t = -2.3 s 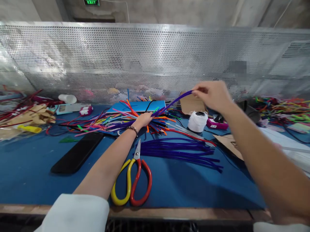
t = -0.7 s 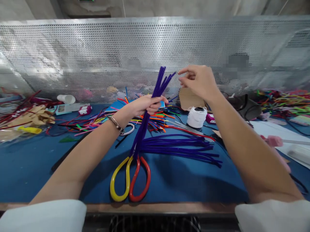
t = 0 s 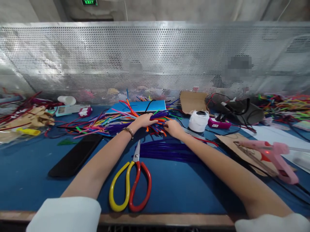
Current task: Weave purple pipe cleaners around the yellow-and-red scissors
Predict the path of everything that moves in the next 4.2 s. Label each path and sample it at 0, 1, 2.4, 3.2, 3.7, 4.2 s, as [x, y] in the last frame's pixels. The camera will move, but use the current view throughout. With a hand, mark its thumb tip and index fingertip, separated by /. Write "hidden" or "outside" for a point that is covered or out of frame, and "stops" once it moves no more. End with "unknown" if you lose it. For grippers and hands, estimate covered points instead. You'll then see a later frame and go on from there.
bunch of purple pipe cleaners: [146, 121] [144, 115] [137, 91] [135, 92] [130, 94] [128, 94]
bunch of multicolored pipe cleaners: [148, 124] [148, 124] [148, 124] [148, 124] [134, 118] [155, 114]
left hand: [155, 121]/[154, 117] [151, 117]/[151, 115] [143, 92]/[147, 96] [141, 94]/[143, 98] [137, 95]/[139, 98] [135, 96]/[137, 99]
right hand: [161, 128]/[162, 125] [206, 74]/[208, 80] [167, 114]/[169, 112] [169, 105]/[169, 102] [144, 124]/[143, 121] [158, 115]/[156, 114]

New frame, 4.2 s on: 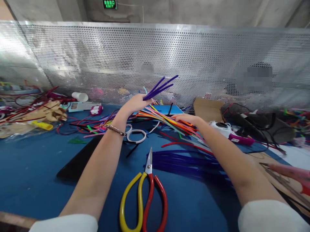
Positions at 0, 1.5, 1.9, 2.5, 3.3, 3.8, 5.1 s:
bunch of purple pipe cleaners: [146, 98] [133, 97] [136, 101] [135, 101] [135, 99] [136, 100] [168, 109]
bunch of multicolored pipe cleaners: [174, 122] [181, 98] [177, 101] [171, 106] [162, 113] [171, 124] [171, 124]
blue card: [157, 110] [145, 99] [147, 99] [150, 96] stops
single purple pipe cleaner: hidden hidden hidden hidden hidden [188, 76] [203, 106]
left hand: [153, 101]/[154, 104] [138, 100]/[140, 102] [141, 105]/[142, 108] [141, 100]/[144, 104] [142, 96]/[146, 102] [144, 88]/[152, 97] [184, 99]/[186, 109]
right hand: [172, 122]/[170, 121] [176, 103]/[177, 97] [174, 105]/[175, 101] unknown

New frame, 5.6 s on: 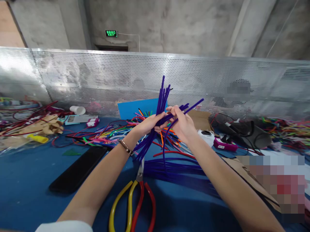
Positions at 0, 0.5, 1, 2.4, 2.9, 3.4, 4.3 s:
bunch of purple pipe cleaners: [157, 121] [159, 121] [159, 123] [161, 126] [187, 115] [189, 108] [103, 118]
single purple pipe cleaner: [178, 117] [180, 116] [181, 116] [179, 118] [210, 97] [215, 84] [264, 136]
left hand: [168, 111]/[169, 122] [169, 115]/[167, 128] [170, 116]/[166, 128] [179, 131]/[169, 132] [176, 125]/[170, 130] [165, 123]/[164, 129] [114, 118]/[118, 115]
right hand: [174, 105]/[174, 116] [170, 108]/[173, 108] [168, 108]/[174, 113] [173, 102]/[175, 115] [215, 86]/[210, 92] [186, 107]/[185, 103] [235, 122]/[238, 122]

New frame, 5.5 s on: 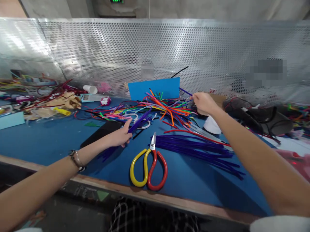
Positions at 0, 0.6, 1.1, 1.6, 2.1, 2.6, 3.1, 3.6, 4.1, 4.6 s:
single purple pipe cleaner: [199, 99] [255, 120] outside [252, 155] [215, 161] [202, 158] stops
single purple pipe cleaner: hidden hidden [205, 157] [201, 123] [169, 115] [174, 124] [210, 130] [198, 117] [136, 99] [151, 105]
left hand: [132, 135]/[134, 120] [178, 149]/[181, 148] [200, 160]/[199, 161] [196, 136]/[194, 136] [171, 118]/[172, 119] [176, 129]/[175, 129] [145, 143]/[155, 142] [148, 149]/[154, 142] [147, 152]/[149, 146] [148, 151]/[151, 141]
right hand: [193, 99]/[189, 103] [255, 107]/[245, 107] outside unknown

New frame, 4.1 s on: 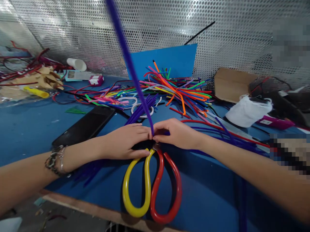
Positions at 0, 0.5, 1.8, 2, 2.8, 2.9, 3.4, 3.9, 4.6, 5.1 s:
single purple pipe cleaner: [132, 71] [157, 83] [124, 118] [118, 123] [116, 124] [115, 124] [116, 125] [116, 125] [122, 125] [120, 125]
left hand: [150, 154]/[152, 143] [150, 153]/[155, 137] [151, 148]/[159, 141] [149, 148]/[157, 144] [71, 132]/[72, 116] [75, 134]/[72, 115] [75, 138]/[73, 116] [79, 104]/[79, 89] [169, 155]/[170, 131] [144, 161]/[139, 152]
right hand: [156, 138]/[154, 140] [169, 143]/[160, 142] [174, 142]/[163, 147] [174, 144]/[163, 151] [175, 144]/[164, 149] [175, 144]/[163, 149] [175, 145]/[164, 150] [175, 145]/[163, 151] [176, 147]/[162, 155] [177, 146]/[167, 154]

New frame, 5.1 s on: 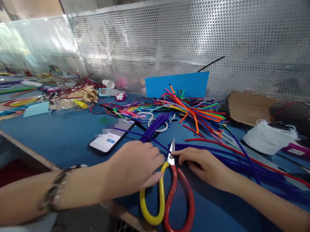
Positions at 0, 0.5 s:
left hand: [160, 170]/[155, 162] [104, 147]/[110, 139]

